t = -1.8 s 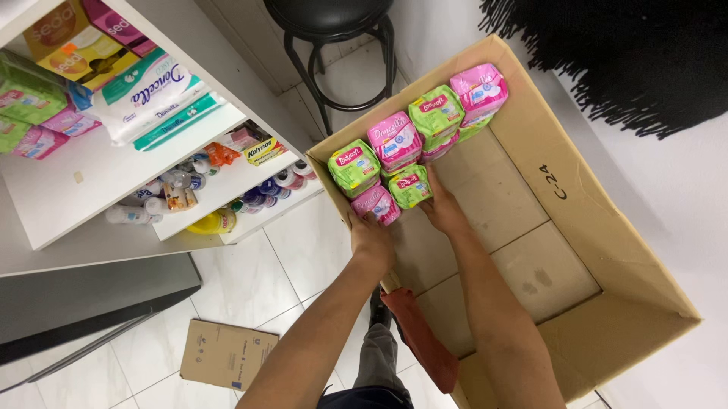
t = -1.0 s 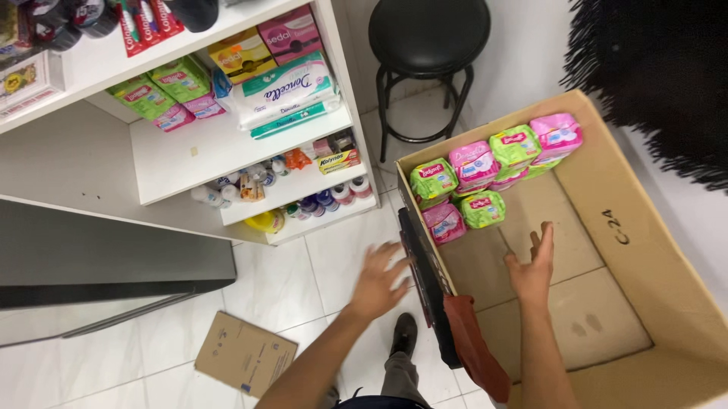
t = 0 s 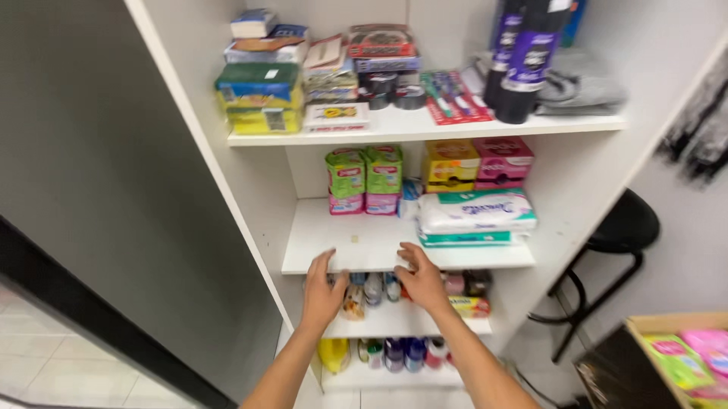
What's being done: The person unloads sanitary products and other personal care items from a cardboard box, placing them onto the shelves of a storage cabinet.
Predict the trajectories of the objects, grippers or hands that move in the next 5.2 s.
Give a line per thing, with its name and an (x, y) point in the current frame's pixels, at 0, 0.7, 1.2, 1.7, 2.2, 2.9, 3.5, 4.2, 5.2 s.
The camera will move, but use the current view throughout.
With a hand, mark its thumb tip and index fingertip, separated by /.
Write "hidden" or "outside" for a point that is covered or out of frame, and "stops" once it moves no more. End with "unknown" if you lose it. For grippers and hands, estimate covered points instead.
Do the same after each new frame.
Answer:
green Ladysoft pad pack: (383, 169) (383, 169) (379, 160) (368, 203) (389, 227) (570, 329) outside outside outside
left hand: (345, 270)/(335, 249) (344, 215)/(317, 192) (351, 213)/(326, 187) (364, 229)/(346, 195) (384, 256)/(370, 219) (580, 373)/(533, 311) outside outside outside
right hand: (396, 270)/(401, 245) (371, 178)/(409, 155) (378, 173)/(400, 159) (374, 210)/(388, 204) (389, 234)/(403, 229) (586, 360)/(599, 341) outside outside outside

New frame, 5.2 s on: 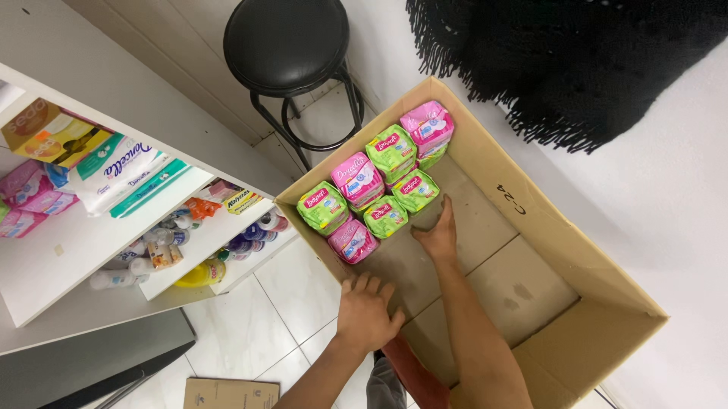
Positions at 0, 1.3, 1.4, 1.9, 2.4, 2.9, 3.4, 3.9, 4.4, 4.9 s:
green Ladysoft pad pack: outside outside outside outside outside outside (41, 238) (46, 259) (52, 334) (202, 318)
left hand: (400, 308)/(390, 289) (117, 326)/(97, 314) (88, 311)/(69, 298) (21, 249)/outside (4, 240)/outside outside (33, 257)/(22, 250) (42, 279)/(36, 269) (26, 357)/(32, 345) (186, 345)/(191, 306)
right hand: (408, 229)/(448, 194) (155, 286)/(147, 277) (138, 268)/(129, 264) (39, 238)/(10, 213) (15, 246)/outside outside (47, 241)/(62, 222) (54, 260)/(65, 241) (88, 321)/(99, 296) (233, 322)/(255, 266)

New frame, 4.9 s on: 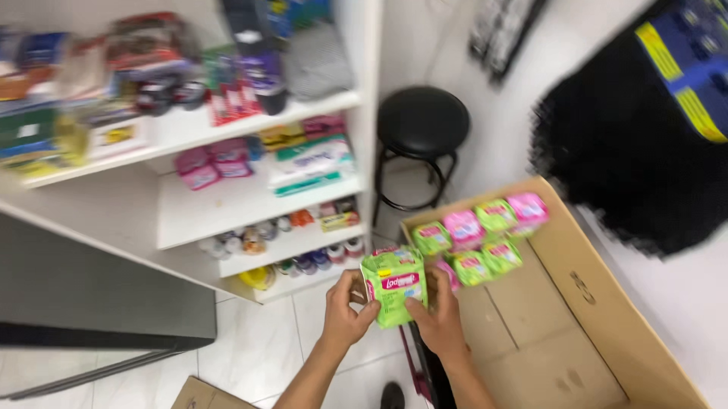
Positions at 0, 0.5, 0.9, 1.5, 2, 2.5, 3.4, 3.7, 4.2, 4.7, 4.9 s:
green Ladysoft pad pack: (395, 286) (555, 291) (542, 258) (538, 247) stops
pink Doncella pad pack: (197, 168) (197, 168) (197, 168) (197, 168) (197, 168) (197, 168) (197, 168) (185, 165) (200, 170) (198, 173) (201, 188)
left hand: (380, 300)/(370, 280) (499, 344)/(498, 329) (495, 362)/(479, 349) (495, 369)/(474, 355) (504, 373)/(503, 349) (362, 359)/(362, 345) (199, 197)/(170, 175) (189, 181)/(167, 165) (194, 186)/(181, 171) (192, 190)/(179, 176) (196, 203)/(182, 192)
right hand: (407, 299)/(419, 269) (528, 315)/(568, 298) (521, 278)/(554, 263) (518, 272)/(557, 252) (529, 325)/(555, 310) (433, 318)/(438, 309) (200, 202)/(203, 178) (204, 192)/(204, 160) (199, 180)/(205, 162) (202, 182)/(205, 169) (207, 199)/(211, 185)

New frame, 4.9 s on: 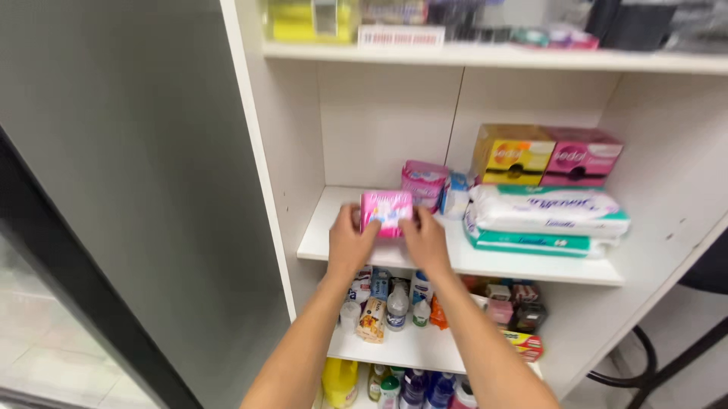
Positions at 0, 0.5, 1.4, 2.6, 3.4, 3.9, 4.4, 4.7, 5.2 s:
pink Doncella pad pack: (387, 212) (468, 293) outside outside outside hidden hidden hidden hidden
left hand: (381, 222)/(365, 208) (469, 281)/(435, 280) outside unknown
right hand: (395, 223)/(400, 212) (506, 300)/(499, 281) outside outside (464, 301)/(469, 286) (418, 217)/(437, 194) (428, 212)/(451, 181) (430, 202)/(447, 181) (435, 186)/(435, 192)

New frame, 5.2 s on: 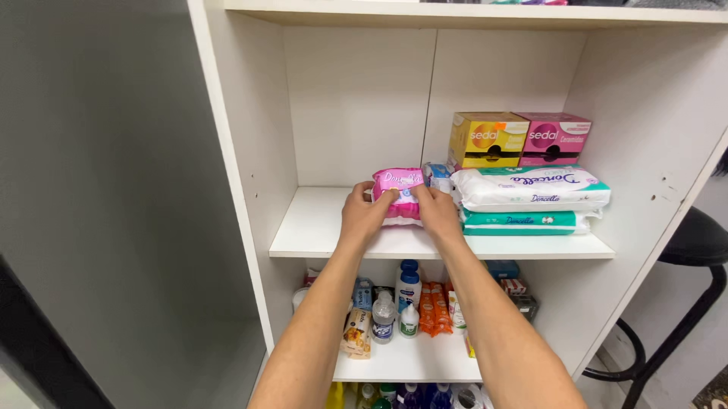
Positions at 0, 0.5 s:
pink Doncella pad pack: (399, 194) (417, 243)
left hand: (402, 194)/(379, 186) (356, 202)/(371, 199)
right hand: (408, 186)/(408, 195) (430, 240)/(436, 219)

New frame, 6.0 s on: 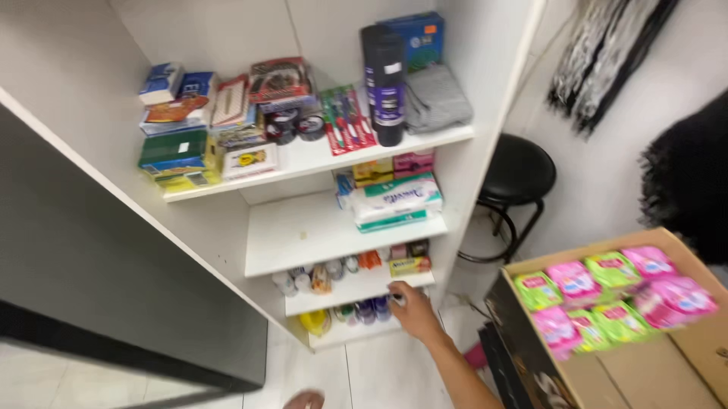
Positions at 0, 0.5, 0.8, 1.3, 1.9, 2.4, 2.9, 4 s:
blue and white liner pack: (344, 186) (344, 186) (339, 180) (304, 215) (311, 216) (323, 234) (390, 281) (594, 300)
left hand: (316, 397)/(323, 387) (298, 248)/(292, 243) (301, 240)/(292, 236) (296, 229)/(284, 212) (296, 233)/(289, 218) (311, 245)/(307, 237) (364, 293)/(360, 280) outside
right hand: (388, 302)/(388, 287) (326, 232)/(325, 202) (330, 205)/(335, 178) (323, 216)/(319, 192) (322, 223)/(323, 208) (334, 228)/(341, 221) (424, 272)/(413, 269) (609, 311)/(611, 289)

